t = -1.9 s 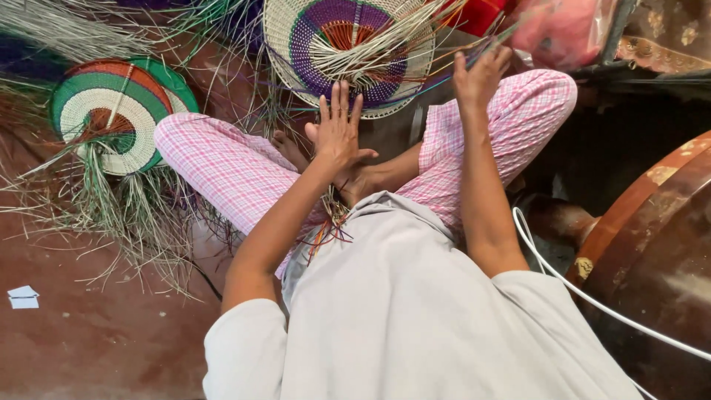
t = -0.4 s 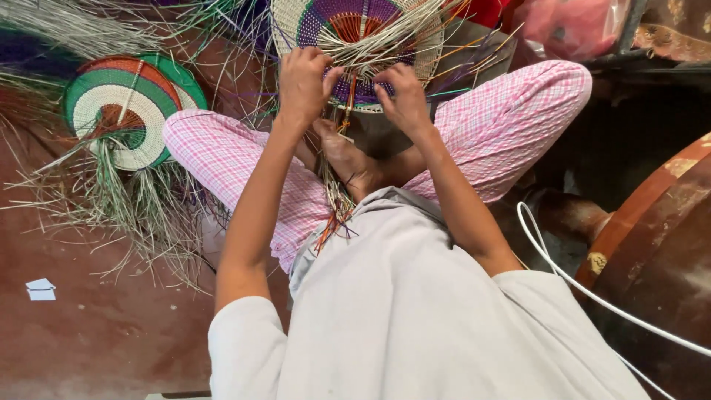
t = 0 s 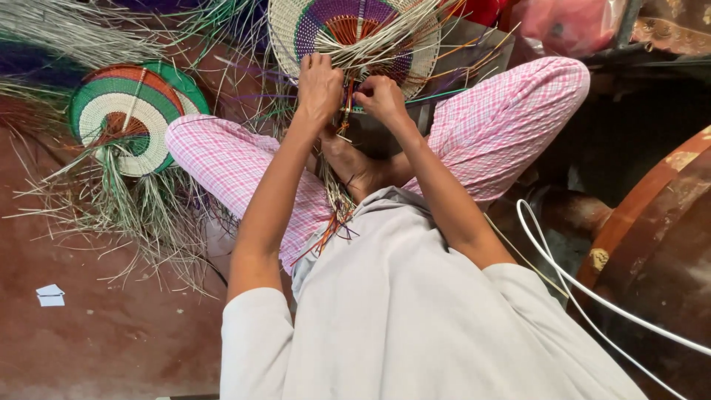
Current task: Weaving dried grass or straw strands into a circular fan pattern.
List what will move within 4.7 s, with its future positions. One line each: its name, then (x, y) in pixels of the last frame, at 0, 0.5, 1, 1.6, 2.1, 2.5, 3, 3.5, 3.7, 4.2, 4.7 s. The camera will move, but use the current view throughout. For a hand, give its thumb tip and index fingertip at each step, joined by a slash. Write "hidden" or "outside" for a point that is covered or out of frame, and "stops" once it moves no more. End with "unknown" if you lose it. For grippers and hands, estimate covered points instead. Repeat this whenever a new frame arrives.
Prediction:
left hand: (332, 80)/(331, 90) (340, 85)/(334, 87) (357, 118)/(362, 108) (339, 98)/(331, 93) (329, 77)/(321, 80) (316, 86)/(309, 92) (316, 88)/(307, 93) (337, 93)/(322, 97) (339, 85)/(331, 90) (339, 85)/(332, 89) (337, 86)/(327, 90)
right hand: (355, 94)/(362, 95) (377, 94)/(375, 89) (355, 87)/(350, 85) (403, 85)/(402, 78) (390, 90)/(382, 84) (411, 93)/(399, 91) (413, 90)/(401, 89) (393, 80)/(388, 77) (380, 86)/(373, 82) (375, 90)/(371, 86) (379, 87)/(379, 90)

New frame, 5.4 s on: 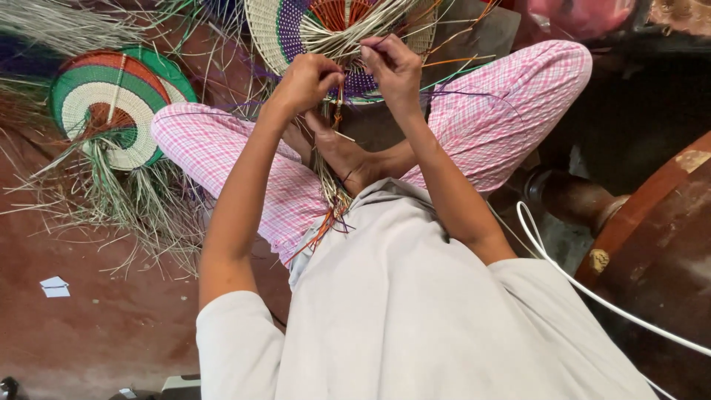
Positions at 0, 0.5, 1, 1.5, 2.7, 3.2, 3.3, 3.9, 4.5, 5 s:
round woven straw fan with purple ring: (340, 20) (342, 20) (342, 22) (340, 21) (340, 21) (338, 26) (333, 26) (343, 35) (336, 7) (345, 10)
left hand: (343, 76)/(342, 82) (338, 76)/(331, 81) (341, 71)/(342, 74) (341, 76)/(339, 82) (353, 90)/(325, 98) (326, 97)/(310, 109) (326, 108)/(310, 118) (313, 151)/(310, 164) (328, 166)/(322, 172) (327, 73)/(325, 75)
right hand: (358, 54)/(359, 45) (346, 82)/(345, 83) (341, 82)/(341, 58) (352, 81)/(357, 89) (338, 122)/(341, 123) (344, 105)/(355, 91) (343, 102)/(353, 89) (337, 83)/(346, 73) (341, 85)/(351, 77) (352, 82)/(354, 79)

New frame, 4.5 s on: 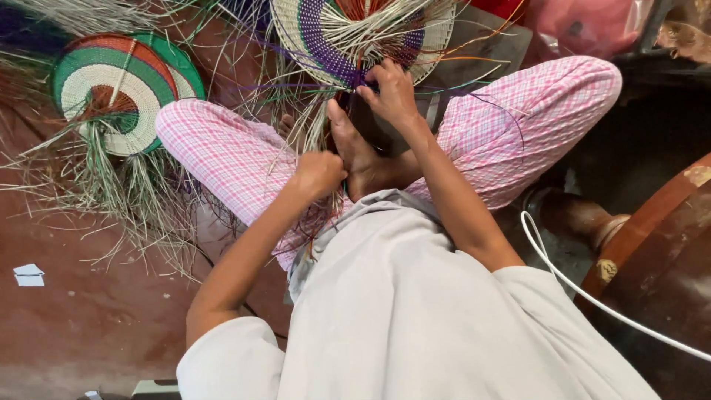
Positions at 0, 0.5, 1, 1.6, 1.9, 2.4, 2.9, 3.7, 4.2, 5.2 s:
left hand: (338, 167)/(331, 173) (346, 77)/(344, 78) (351, 74)/(344, 79) (360, 101)/(364, 98) (360, 80)/(342, 77) (343, 74)/(333, 79) (337, 75)/(322, 82) (361, 78)/(352, 93) (364, 66)/(362, 70) (328, 51)/(322, 52)
right hand: (359, 89)/(369, 82) (369, 87)/(371, 85) (371, 84)/(376, 83) (379, 62)/(376, 66) (395, 47)/(381, 43) (414, 80)/(399, 77) (420, 78)/(404, 81) (370, 79)/(371, 78) (371, 82)/(372, 61) (389, 110)/(395, 116)

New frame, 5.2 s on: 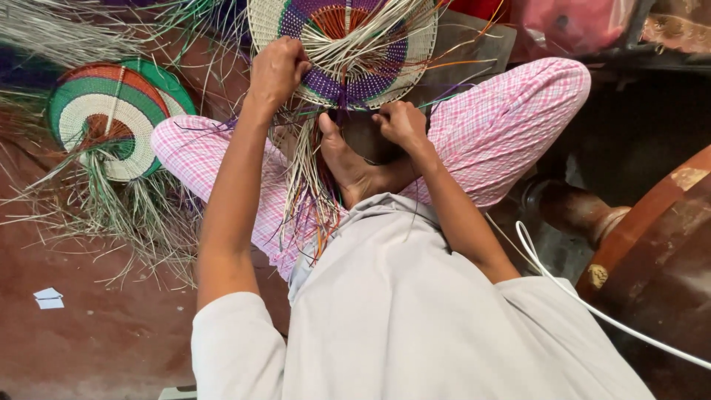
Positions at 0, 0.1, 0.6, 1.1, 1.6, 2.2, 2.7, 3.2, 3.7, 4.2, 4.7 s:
left hand: (307, 64)/(301, 66) (309, 62)/(301, 64) (349, 116)/(335, 114) (329, 91)/(315, 105) (321, 162)/(316, 164) (321, 186)/(319, 189) (317, 114)/(310, 112) (344, 104)/(332, 78) (337, 99)/(328, 100) (329, 100)/(323, 105) (338, 106)/(323, 111)
right hand: (375, 117)/(382, 122) (376, 117)/(383, 122) (344, 134)/(349, 134) (358, 112)/(361, 103) (346, 99)/(357, 92) (353, 107)/(361, 95) (338, 120)/(351, 93) (352, 104)/(355, 95) (355, 101)/(356, 95) (361, 106)/(363, 101) (376, 98)/(375, 95)

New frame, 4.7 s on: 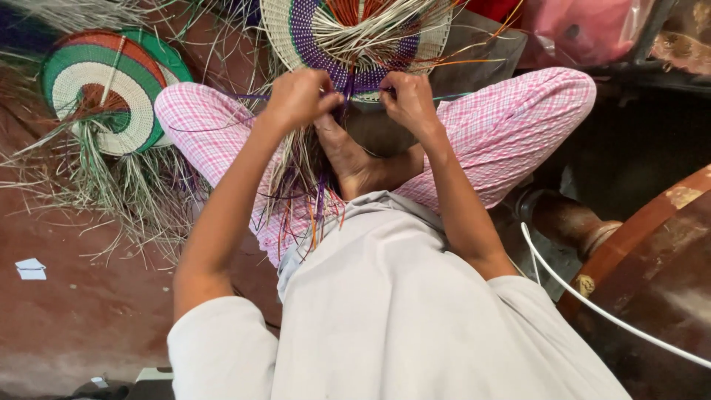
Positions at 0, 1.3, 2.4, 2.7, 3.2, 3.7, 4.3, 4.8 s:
round woven straw fan with purple ring: (355, 20) (358, 10) (355, 4) (356, 4) (358, 1) (359, 10) (358, 18) (359, 20)
left hand: (344, 96)/(328, 100) (325, 86)/(321, 85) (349, 76)/(347, 91) (348, 88)/(342, 105) (359, 87)/(354, 89) (354, 97)/(354, 97) (331, 77)/(324, 75) (353, 81)/(333, 91)
right hand: (383, 92)/(382, 89) (405, 82)/(387, 84) (353, 93)/(359, 78) (352, 99)/(354, 96) (361, 88)/(363, 53) (409, 72)/(396, 72) (373, 114)/(377, 114) (373, 114)/(373, 113)

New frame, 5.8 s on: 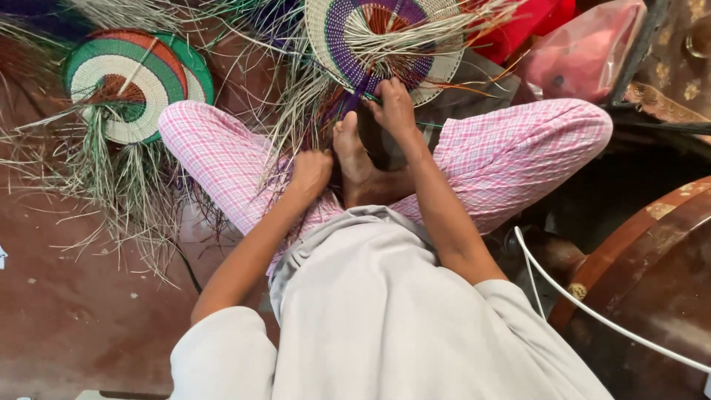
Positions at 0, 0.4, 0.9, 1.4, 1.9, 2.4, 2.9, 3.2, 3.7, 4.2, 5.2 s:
left hand: (325, 161)/(325, 163) (332, 169)/(327, 173) (349, 111)/(341, 103) (367, 106)/(361, 104) (350, 94)/(340, 92) (382, 88)/(379, 93) (382, 89)/(372, 98) (382, 94)/(379, 93) (378, 100)/(375, 105) (379, 101)/(380, 103) (373, 126)/(363, 126)
right hand: (369, 107)/(380, 97) (377, 113)/(385, 103) (387, 109)/(382, 99) (380, 95)/(376, 78) (411, 103)/(398, 102) (387, 86)/(392, 67) (384, 97)/(388, 93) (383, 100)/(386, 94) (375, 108)/(387, 68) (384, 112)/(385, 108) (378, 132)/(375, 135)

